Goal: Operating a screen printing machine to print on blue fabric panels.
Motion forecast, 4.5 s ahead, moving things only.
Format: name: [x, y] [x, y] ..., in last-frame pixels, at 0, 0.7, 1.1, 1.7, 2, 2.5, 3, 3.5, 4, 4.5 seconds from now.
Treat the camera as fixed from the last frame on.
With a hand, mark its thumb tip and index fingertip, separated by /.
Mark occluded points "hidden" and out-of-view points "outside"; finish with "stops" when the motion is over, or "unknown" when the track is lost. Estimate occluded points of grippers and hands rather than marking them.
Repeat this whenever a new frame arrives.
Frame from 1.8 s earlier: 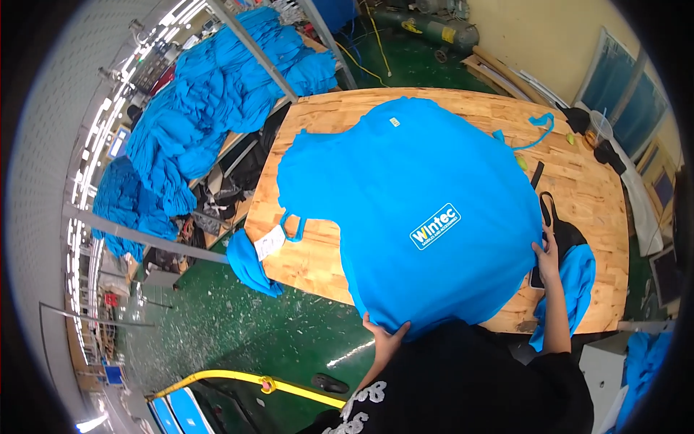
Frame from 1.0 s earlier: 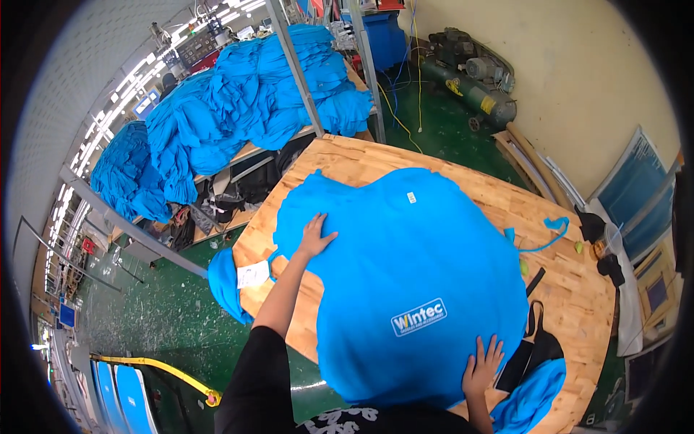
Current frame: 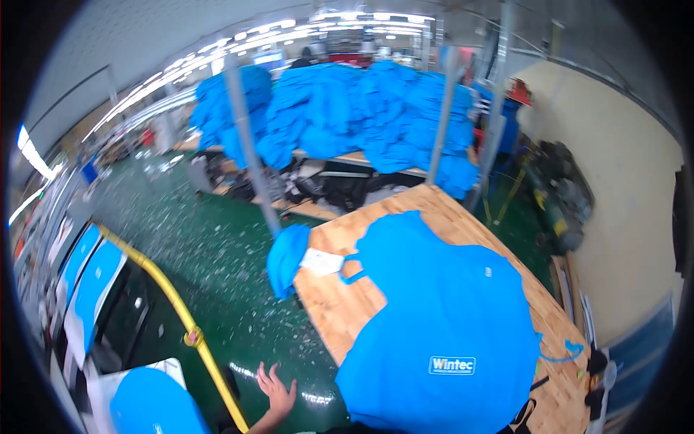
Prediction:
blue fabric panel with Wintec logo: [155, 410] [155, 410] [155, 410] hidden hidden outside [411, 394] [497, 201] [466, 350] [456, 343]
left hand: [296, 383]/[276, 367] outside outside outside unknown
right hand: outside [311, 390]/[304, 377] outside outside outside outside [621, 396]/[618, 379] [634, 252]/[625, 238] [544, 398]/[534, 395] [496, 426]/[515, 418]

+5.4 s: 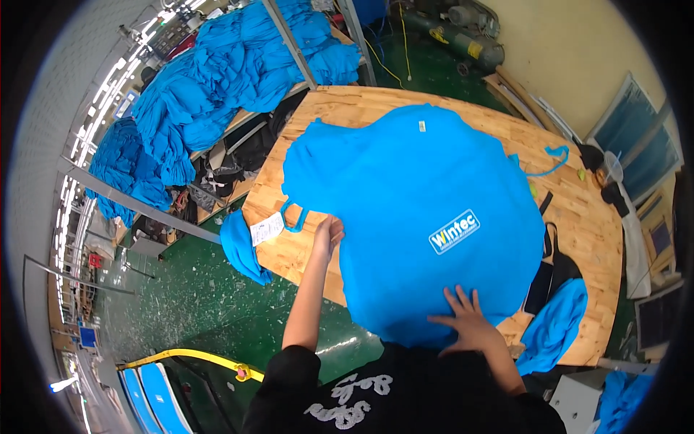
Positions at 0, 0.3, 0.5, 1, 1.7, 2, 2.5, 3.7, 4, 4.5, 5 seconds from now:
blue fabric panel with Wintec logo: [423, 212] [426, 204] [431, 208] [431, 210] [418, 198] stops
left hand: [329, 215]/[336, 219] [313, 184]/[319, 184] [311, 181]/[307, 184] [313, 175]/[308, 184] [282, 188]/[268, 182] [299, 219]/[281, 214] [391, 330]/[397, 330] [364, 422]/[351, 408] [384, 407]/[344, 385] [399, 402]/[378, 382] [367, 426]/[340, 419]
right hand: [447, 348]/[440, 311] [450, 344]/[440, 336] unknown

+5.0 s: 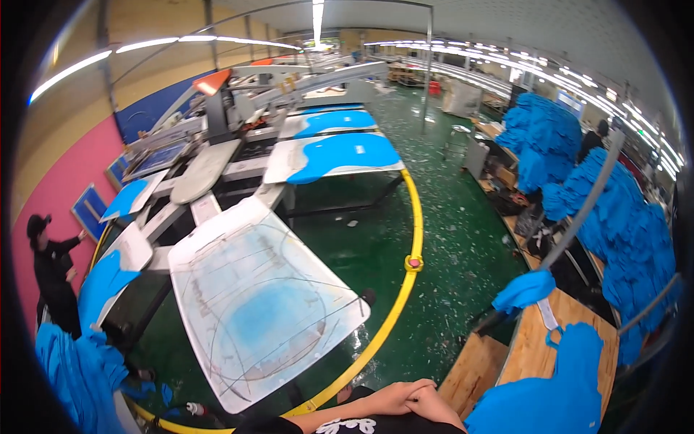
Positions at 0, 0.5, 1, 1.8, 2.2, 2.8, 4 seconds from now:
left hand: [418, 406]/[436, 385] [386, 400]/[387, 379] [417, 400]/[429, 382] outside [451, 408]/[466, 397] [431, 383]/[443, 364] [464, 417]/[486, 392]
right hand: [405, 402]/[404, 400] [372, 402]/[371, 399] [404, 396]/[402, 394] outside/[455, 432] [451, 404]/[449, 399] [434, 387]/[435, 379] [445, 415]/[448, 408]

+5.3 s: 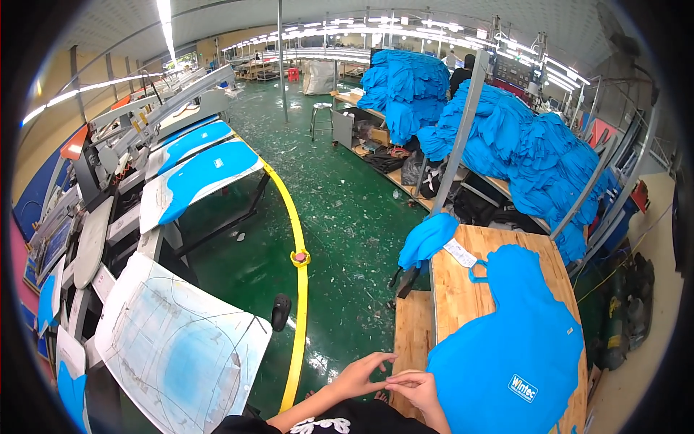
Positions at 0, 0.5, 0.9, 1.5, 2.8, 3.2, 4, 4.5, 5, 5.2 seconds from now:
blue fabric panel with Wintec logo: [208, 171] [208, 171] [208, 171] [208, 171] [208, 171] [208, 171] [208, 171] [208, 171] [165, 354] [163, 355]
left hand: [389, 383]/[396, 355] [367, 383]/[368, 358] [360, 385]/[357, 360] [389, 387]/[394, 367] [395, 403]/[412, 381] [400, 401]/[408, 375] [240, 414]/[253, 413] [235, 416]/[242, 423] [221, 413]/[223, 414] [215, 413]/[218, 418]
right hand: [390, 385]/[390, 378] [371, 385]/[370, 380] [367, 386]/[365, 381] [396, 389]/[394, 385] [384, 409]/[384, 400] [373, 410]/[372, 401] [315, 392]/[300, 354] [251, 373]/[247, 414] [219, 343]/[225, 361] [209, 367]/[215, 375]

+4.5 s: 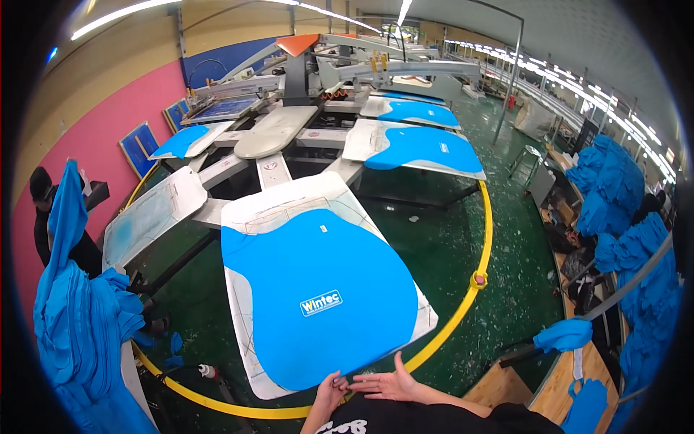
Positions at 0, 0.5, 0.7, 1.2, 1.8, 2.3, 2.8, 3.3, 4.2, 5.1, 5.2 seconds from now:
blue fabric panel with Wintec logo: [323, 288] [323, 280] [321, 280] [318, 273] [449, 333] outside hidden hidden outside outside outside
left hand: [337, 371]/[336, 380] [335, 364]/[334, 365] [332, 362]/[330, 367] [288, 322]/[303, 311] [390, 282]/[424, 279] [576, 277]/[590, 290] unknown
right hand: [399, 352]/[357, 379] [385, 306]/[370, 321] [359, 319]/[349, 326] [380, 299]/[368, 295] [547, 368]/[542, 345] unknown

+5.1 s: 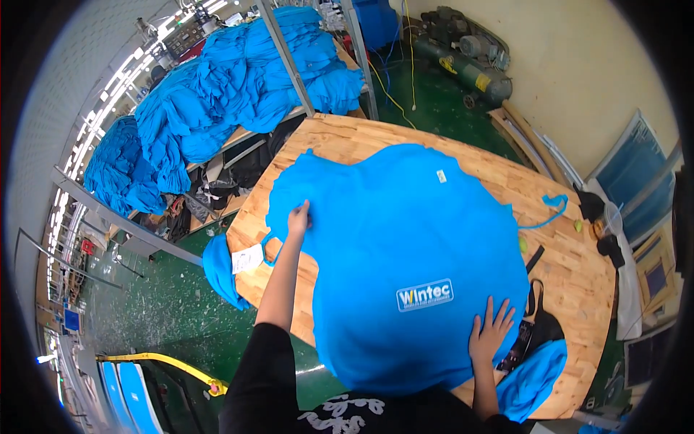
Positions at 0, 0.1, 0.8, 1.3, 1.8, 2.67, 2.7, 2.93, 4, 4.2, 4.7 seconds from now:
blue fabric panel with Wintec logo: [410, 258] [412, 259] [407, 267] [408, 262] [411, 269] [414, 274] stops
blue fabric panel with Wintec logo: [137, 397] [137, 397] [137, 397] [137, 397] [137, 397] [137, 397] [137, 397] [137, 397] [137, 397] outside outside
left hand: [308, 200]/[310, 212] [306, 183]/[298, 196] [265, 188]/[257, 185] [294, 188]/[267, 182] [388, 338]/[363, 309] [347, 425]/[345, 424] [346, 426]/[344, 425] [346, 420]/[347, 421] outside outside outside

